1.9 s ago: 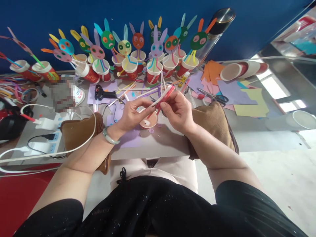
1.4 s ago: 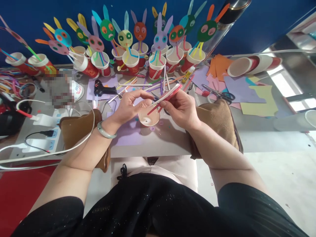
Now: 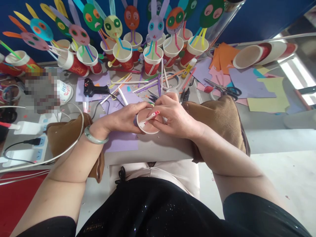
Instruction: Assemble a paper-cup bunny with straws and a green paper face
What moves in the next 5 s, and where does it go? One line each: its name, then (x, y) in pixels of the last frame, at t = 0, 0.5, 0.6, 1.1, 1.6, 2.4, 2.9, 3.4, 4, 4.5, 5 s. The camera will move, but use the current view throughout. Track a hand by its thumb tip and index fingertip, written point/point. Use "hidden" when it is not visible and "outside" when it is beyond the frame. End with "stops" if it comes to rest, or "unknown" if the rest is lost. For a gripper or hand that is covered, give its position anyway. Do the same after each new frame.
red paper cup: (148, 121) (148, 122) (148, 122) (150, 116) (147, 114) (150, 108) (149, 108) (148, 107) (148, 107) (151, 104) (151, 104)
pink and white straws: (151, 117) (151, 119) (150, 119) (153, 112) (156, 111) (161, 103) (160, 101) (161, 99) (161, 97) (165, 95) (162, 93)
left hand: (148, 134)/(151, 115) (151, 134)/(151, 116) (152, 135)/(151, 117) (153, 133)/(154, 102) (152, 129)/(152, 109) (154, 120)/(155, 95) (153, 121)/(155, 93) (153, 120)/(154, 94) (155, 118)/(152, 97) (151, 102)/(159, 92) (147, 96)/(157, 92)
right hand: (149, 118)/(148, 118) (149, 118)/(148, 120) (149, 118)/(148, 121) (151, 113)/(150, 113) (148, 113)/(156, 115) (151, 105)/(154, 107) (149, 103)/(153, 106) (146, 103)/(151, 105) (143, 103)/(149, 105) (150, 96)/(156, 99) (148, 97)/(151, 97)

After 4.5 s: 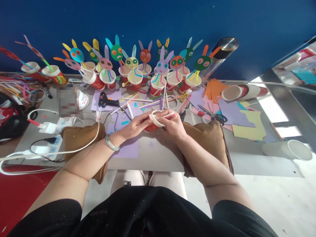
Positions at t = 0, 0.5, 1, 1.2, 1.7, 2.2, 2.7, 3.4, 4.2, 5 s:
red paper cup: (154, 122) (154, 121) (153, 119) (151, 121) (149, 124) (149, 126) (149, 128) (149, 121) (150, 122) (149, 127)
pink and white straws: (165, 117) (163, 115) (160, 113) (154, 117) (151, 117) (147, 118) (145, 122) (141, 118) (142, 117) (146, 118)
left hand: (154, 120)/(161, 113) (152, 115)/(159, 112) (147, 111)/(155, 107) (150, 115)/(153, 107) (149, 116)/(152, 114) (153, 123)/(148, 120) (152, 126)/(146, 125) (149, 124)/(146, 121) (149, 119)/(148, 118) (151, 123)/(146, 122)
right hand: (154, 116)/(158, 118) (153, 117)/(154, 116) (155, 117)/(157, 118) (155, 120)/(152, 120) (151, 119)/(149, 121) (149, 120)/(151, 122) (149, 122)/(149, 120) (145, 130)/(149, 109) (143, 132)/(152, 112) (143, 134)/(147, 116)

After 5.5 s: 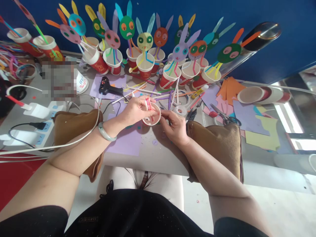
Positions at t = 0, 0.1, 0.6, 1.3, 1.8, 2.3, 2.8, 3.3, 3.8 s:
red paper cup: (152, 115) (152, 115) (150, 116) (149, 118) (150, 118) (149, 117) (155, 111) (158, 109) (160, 112)
pink and white straws: (149, 107) (149, 106) (152, 107) (153, 112) (154, 113) (152, 112) (161, 103) (167, 98) (166, 92)
left hand: (157, 113)/(153, 113) (156, 112)/(153, 112) (154, 111)/(153, 113) (152, 116)/(149, 118) (159, 116)/(152, 118) (152, 116)/(147, 117) (148, 86)/(147, 95) (152, 102)/(147, 102) (156, 104)/(146, 104)
right hand: (159, 116)/(156, 114) (160, 115)/(157, 115) (158, 118)/(159, 121) (157, 123)/(157, 124) (157, 123)/(157, 125) (158, 122)/(157, 123) (164, 114)/(166, 117) (167, 111)/(168, 113) (172, 105)/(173, 109)

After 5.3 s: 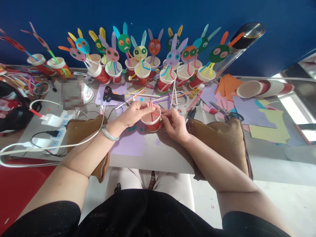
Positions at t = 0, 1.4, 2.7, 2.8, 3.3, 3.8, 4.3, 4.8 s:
red paper cup: (152, 119) (150, 120) (158, 111) stops
pink and white straws: (151, 109) (151, 112) (162, 101) (162, 101) (160, 101) (160, 102) (157, 105) (160, 101)
left hand: (158, 107)/(160, 110) (158, 110)/(153, 109) (151, 109)/(148, 107) (153, 108)/(147, 107) (148, 109)/(148, 106) (146, 107)/(147, 106) (145, 109)/(145, 107) (148, 106)/(147, 104)
right hand: (160, 116)/(164, 119) (161, 113)/(164, 117) (170, 107)/(172, 111) (169, 107)/(172, 111) (168, 108)/(170, 112) stops

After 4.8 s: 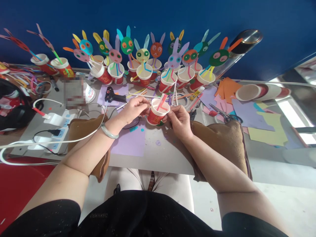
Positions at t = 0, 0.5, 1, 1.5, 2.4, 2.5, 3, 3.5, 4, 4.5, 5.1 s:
red paper cup: (158, 113) (157, 113) (158, 112) (156, 115) (152, 121) (151, 122) (152, 123) (151, 125) (151, 126) (151, 127) (155, 136)
pink and white straws: (161, 102) (160, 104) (166, 99) (162, 101) (156, 108) (155, 108) (154, 108) (156, 110) (155, 110) (156, 112) (161, 126)
left hand: (149, 107)/(148, 105) (148, 110)/(148, 107) (159, 107)/(155, 104) (160, 105)/(149, 109) unknown
right hand: (168, 110)/(171, 114) (167, 111)/(170, 115) (169, 111)/(172, 114) (167, 113)/(170, 116) (161, 118)/(165, 121) (160, 119)/(163, 121) (161, 117)/(164, 121) (164, 115)/(163, 119) (163, 115)/(164, 120) (169, 115)/(166, 115) (160, 116)/(165, 119)

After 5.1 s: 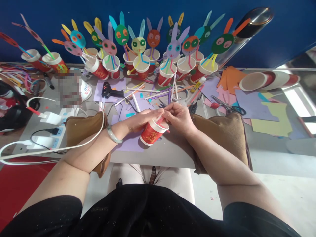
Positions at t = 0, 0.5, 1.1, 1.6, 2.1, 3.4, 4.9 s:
red paper cup: (154, 132) (144, 113) (137, 106) (137, 100) (125, 96) (148, 120) (149, 125)
pink and white straws: (160, 120) (146, 93) (136, 84) (135, 78) (122, 74) (150, 104) (154, 110)
yellow glue tube: (198, 84) (198, 84) (198, 84) (198, 84) (198, 84) (172, 93) (162, 105)
left hand: (166, 109)/(165, 122) (149, 95)/(149, 99) (138, 85)/(139, 89) (138, 82)/(139, 84) (125, 78)/(128, 79) (157, 106)/(152, 109) (157, 109)/(157, 112)
right hand: (158, 110)/(165, 113) (178, 97)/(173, 97) (159, 111)/(160, 113) (187, 104)/(185, 104) (192, 116)/(188, 116) (165, 95)/(166, 91) (154, 106)/(157, 105)

